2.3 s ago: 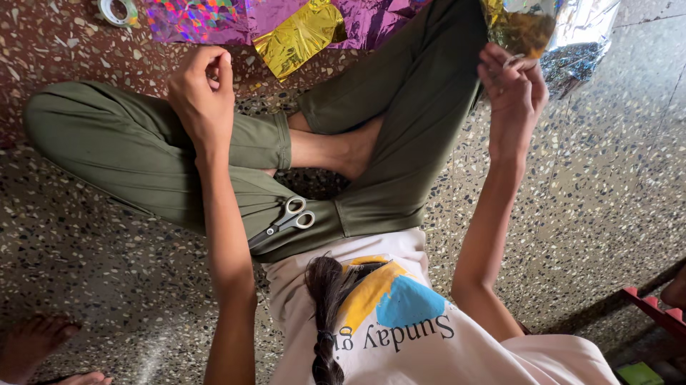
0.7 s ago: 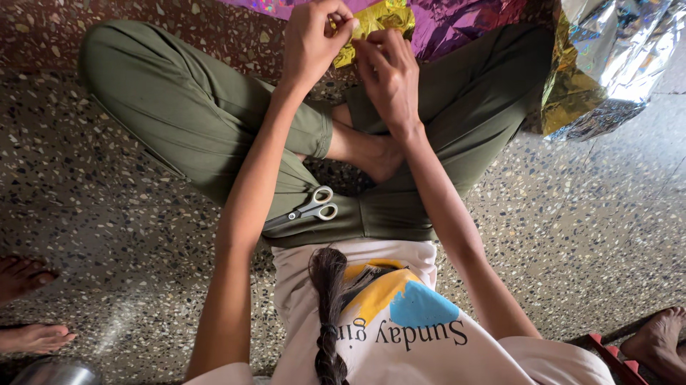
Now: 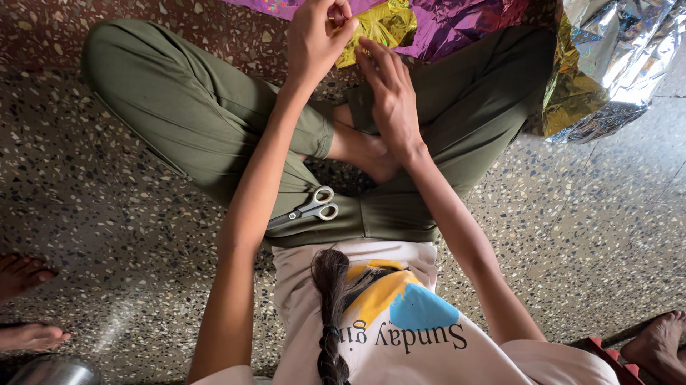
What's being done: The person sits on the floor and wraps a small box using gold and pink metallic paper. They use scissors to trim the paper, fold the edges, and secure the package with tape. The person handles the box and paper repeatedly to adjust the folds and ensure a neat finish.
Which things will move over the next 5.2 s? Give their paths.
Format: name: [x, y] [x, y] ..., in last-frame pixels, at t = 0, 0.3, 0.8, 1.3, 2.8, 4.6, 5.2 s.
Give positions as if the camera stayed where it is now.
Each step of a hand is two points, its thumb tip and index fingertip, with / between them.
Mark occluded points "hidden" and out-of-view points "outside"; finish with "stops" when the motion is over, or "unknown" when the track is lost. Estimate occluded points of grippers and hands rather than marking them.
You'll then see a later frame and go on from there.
grey-handled scissors: [303, 212] [303, 212] [303, 212] [302, 214] [419, 103] hidden [429, 80]
small box in gold foil paper: [376, 29] [377, 30] [376, 26] [375, 30] [379, 32] [368, 18] [372, 22]
left hand: [356, 18]/[345, 14] [361, 16]/[343, 12] [362, 20]/[344, 7] [367, 67]/[355, 44] [352, 43]/[350, 41] stops
right hand: [377, 84]/[358, 48] [380, 86]/[365, 56] [396, 61]/[385, 40] [336, 211]/[326, 199] [443, 120]/[432, 130] unknown

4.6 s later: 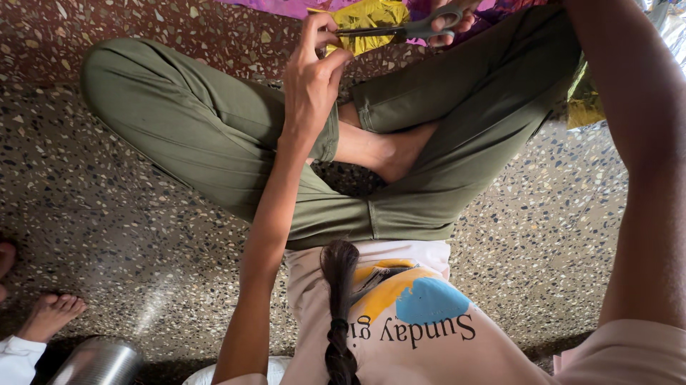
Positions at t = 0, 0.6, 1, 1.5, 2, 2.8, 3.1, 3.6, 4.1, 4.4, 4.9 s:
grey-handled scissors: hidden [434, 80] [419, 117] [394, 130] [396, 129] [388, 121] stops
small box in gold foil paper: [362, 22] [366, 28] [363, 35] [363, 35] [380, 23] [373, 28] [374, 35] [410, 20] [381, 22] [384, 22] [382, 32]
left hand: [345, 60]/[347, 53] [345, 58]/[342, 52] [206, 29]/outside [305, 45]/[291, 34] [383, 24]/outside [346, 33]/[344, 13] [345, 56]/[334, 41] [359, 43]/[360, 21] [368, 52]/[354, 3] [365, 58]/outside [374, 49]/[355, 1]

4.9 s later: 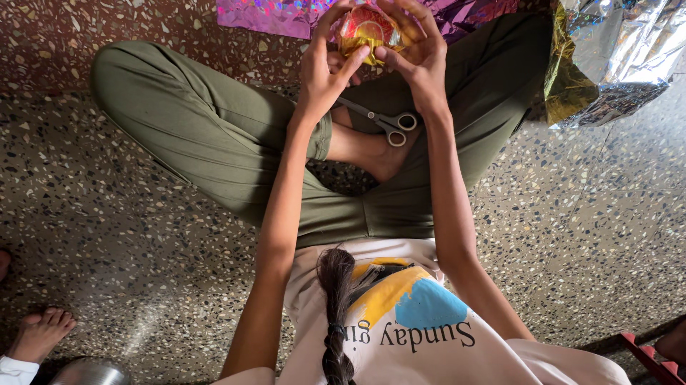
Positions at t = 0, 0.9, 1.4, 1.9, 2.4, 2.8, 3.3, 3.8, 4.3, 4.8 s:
small box in gold foil paper: [370, 33] [366, 30] [367, 17] [367, 21] [365, 21] [363, 20] [361, 20] [369, 19] stops
left hand: [363, 50]/[344, 4] [360, 42]/[345, 6] [359, 25]/outside [357, 27]/[339, 1] [354, 25]/[340, 1] [353, 24]/[340, 2] [353, 24]/outside [353, 22]/[341, 1] [345, 23]/[319, 8] [351, 15]/[340, 14]
right hand: [376, 54]/[398, 3] [371, 44]/outside [369, 29]/[380, 14] [374, 25]/[381, 7] [376, 22]/[388, 10] [376, 22]/[387, 18] [379, 22]/[389, 24] [365, 24]/outside [365, 21]/outside [366, 21]/outside

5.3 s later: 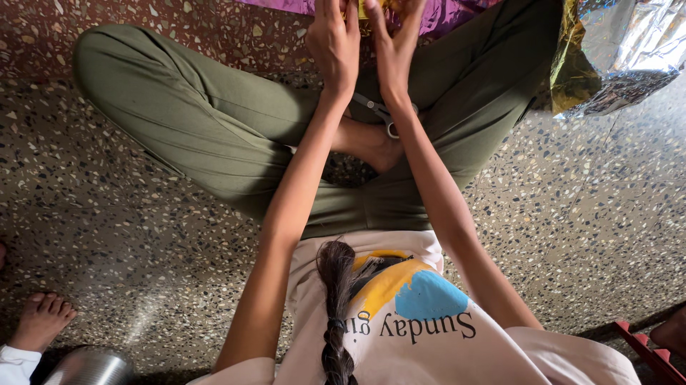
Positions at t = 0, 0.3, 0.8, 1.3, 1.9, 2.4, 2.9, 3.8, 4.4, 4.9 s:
small box in gold foil paper: [370, 7] [366, 9] [366, 4] [367, 8] [366, 3] [361, 7] stops
left hand: outside outside outside outside outside outside [340, 6]/outside [355, 12]/outside [346, 6]/outside [347, 6]/outside
right hand: [371, 4]/outside [375, 10]/[380, 8] outside/[364, 2] [380, 4]/[378, 2] [358, 19]/[362, 3] outside outside outside outside outside/[375, 1]

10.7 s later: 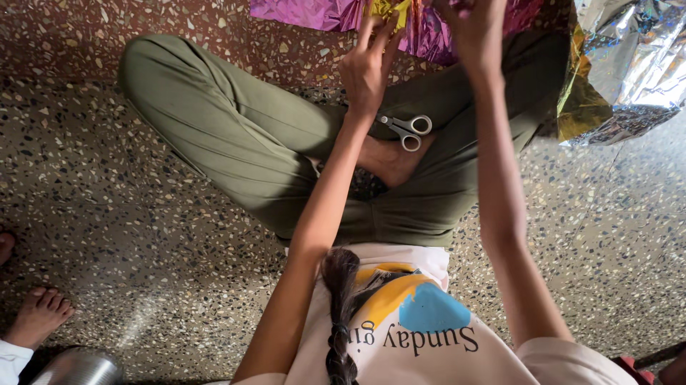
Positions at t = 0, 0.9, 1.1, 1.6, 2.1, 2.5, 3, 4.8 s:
small box in gold foil paper: [388, 10] [392, 28] [390, 29] [392, 31] stops
left hand: [398, 33]/[395, 13] [377, 27]/[359, 12] [377, 18]/[367, 10] [381, 19]/[373, 5] [378, 17]/[369, 6] [378, 19]/[371, 5] [378, 19]/[374, 9] [383, 24]/[373, 14]
right hand: outside [393, 25]/[410, 20] [392, 21]/[412, 23] [401, 17]/[412, 19] [409, 17]/[421, 25] [412, 20]/[421, 22] [410, 27]/[410, 27] [404, 19]/[413, 25]

